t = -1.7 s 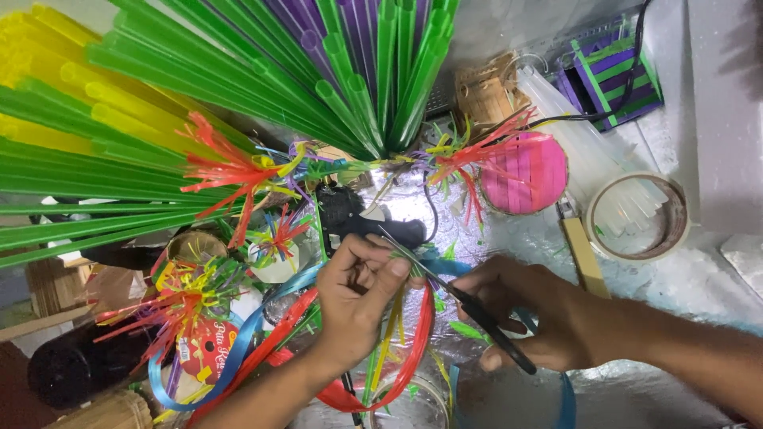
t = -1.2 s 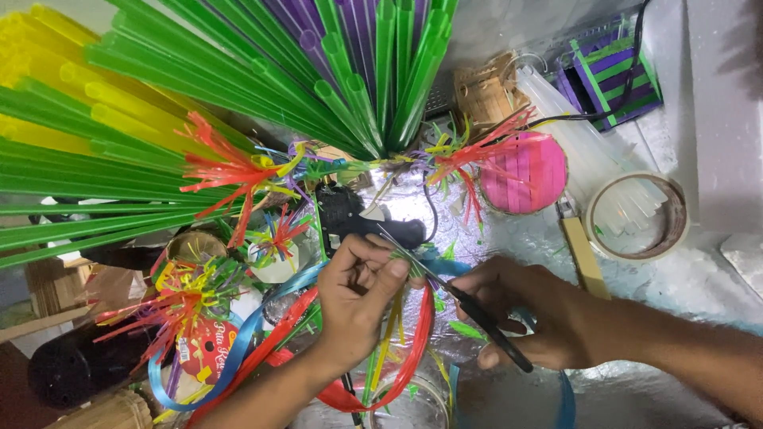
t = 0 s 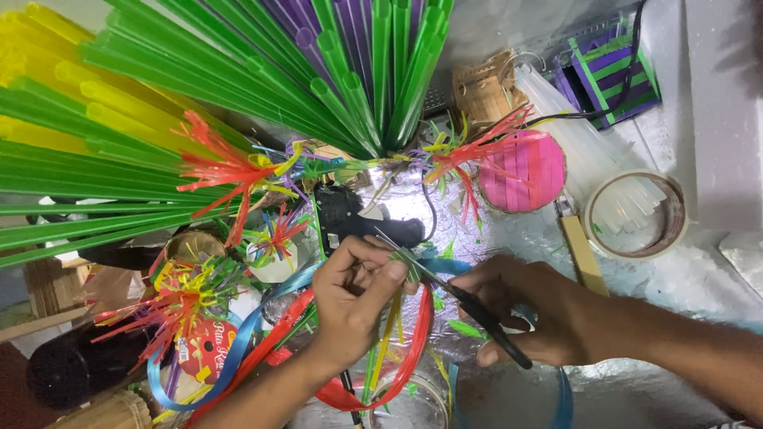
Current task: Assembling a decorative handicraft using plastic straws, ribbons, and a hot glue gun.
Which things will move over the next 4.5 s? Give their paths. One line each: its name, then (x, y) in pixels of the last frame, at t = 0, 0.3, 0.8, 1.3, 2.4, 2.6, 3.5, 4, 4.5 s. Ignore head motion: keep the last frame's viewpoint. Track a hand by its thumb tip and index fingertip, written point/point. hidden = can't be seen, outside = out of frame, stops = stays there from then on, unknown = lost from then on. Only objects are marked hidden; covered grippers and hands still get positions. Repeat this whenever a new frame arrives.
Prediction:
small green straw piece: (404, 262) (406, 263) (406, 263) (405, 262) (411, 269) (411, 270) (415, 278) stops
left hand: (402, 268)/(392, 269) (403, 268)/(396, 272) (401, 268)/(396, 268) (400, 263)/(395, 269) (406, 272)/(400, 276) (405, 271)/(400, 275) (410, 276)/(400, 282) stops

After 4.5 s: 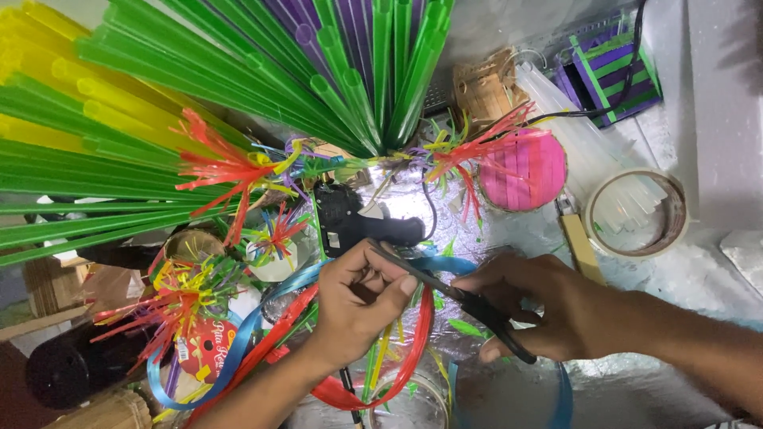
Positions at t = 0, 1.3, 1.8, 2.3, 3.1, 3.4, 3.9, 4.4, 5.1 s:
black-handled scissors: (459, 296) (473, 274) (485, 277) (501, 268) (502, 267) (493, 291) (461, 293) stops
small green straw piece: (417, 282) (460, 308) (468, 285) (452, 263) (477, 303) (458, 293) (393, 261) (406, 249) (413, 250)
left hand: (411, 279)/(401, 284) (457, 323)/(452, 318) (468, 305)/(459, 291) (444, 276)/(445, 264) (477, 306)/(474, 289) (457, 299)/(449, 293) (395, 262)/(386, 260) (402, 255)/(393, 255) (407, 256)/(400, 255)
right hand: (489, 357)/(458, 284) (476, 318)/(475, 263) (488, 309)/(479, 260) (485, 312)/(490, 265) (489, 322)/(487, 272) (476, 326)/(482, 289) (482, 357)/(462, 289) (477, 365)/(452, 299) (477, 368)/(451, 303)

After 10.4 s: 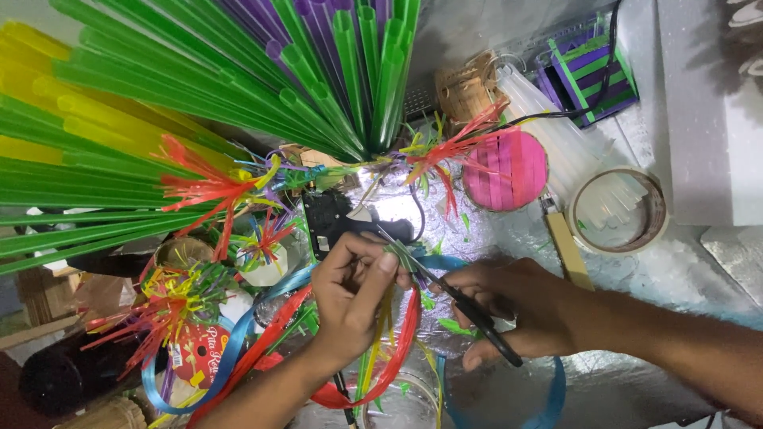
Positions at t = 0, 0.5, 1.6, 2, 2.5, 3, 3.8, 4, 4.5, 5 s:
black-handled scissors: (451, 292) (451, 292) (455, 293) (456, 294) (459, 293) (458, 293) (459, 294) (458, 294) (462, 280) (484, 307)
small green straw piece: (397, 253) (398, 253) (405, 260) (409, 269) (412, 276) (416, 279) (419, 282) (418, 282) (416, 278) (422, 260)
left hand: (393, 258)/(392, 264) (393, 258)/(390, 267) (401, 262)/(391, 272) (404, 265)/(393, 276) (405, 268)/(391, 283) (412, 273)/(402, 283) (414, 277)/(406, 287) (412, 277)/(399, 288) (406, 272)/(397, 278) (414, 264)/(420, 251)
right hand: (468, 367)/(437, 295) (469, 365)/(440, 293) (473, 368)/(441, 294) (475, 369)/(446, 293) (475, 364)/(451, 295) (476, 367)/(449, 289) (475, 369)/(444, 294) (473, 368)/(442, 294) (495, 344)/(458, 276) (524, 357)/(460, 299)

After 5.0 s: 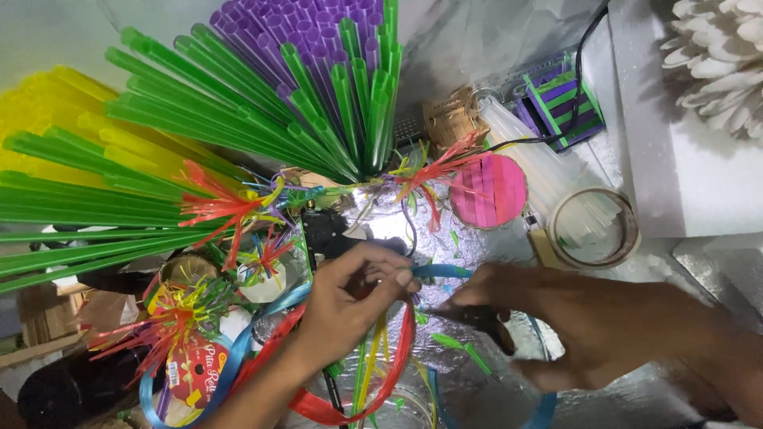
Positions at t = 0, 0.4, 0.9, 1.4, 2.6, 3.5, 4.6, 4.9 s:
black-handled scissors: (471, 317) (470, 299) (454, 301) (462, 296) (452, 295) (447, 293) (446, 288) (462, 308)
small green straw piece: (412, 274) (421, 279) (426, 288) (442, 295) (429, 304) (427, 305) (430, 300) (442, 310)
left hand: (405, 278)/(411, 265) (415, 286)/(421, 267) (421, 303)/(415, 286) (427, 297)/(432, 286) (426, 308)/(412, 319) (420, 302)/(406, 317) (422, 297)/(423, 309) (430, 306)/(437, 307)
right hand: (510, 364)/(448, 310) (476, 309)/(454, 304) (473, 310)/(436, 287) (470, 304)/(432, 282) (470, 298)/(434, 294) (466, 312)/(433, 296) (467, 305)/(434, 285) (467, 319)/(436, 301)

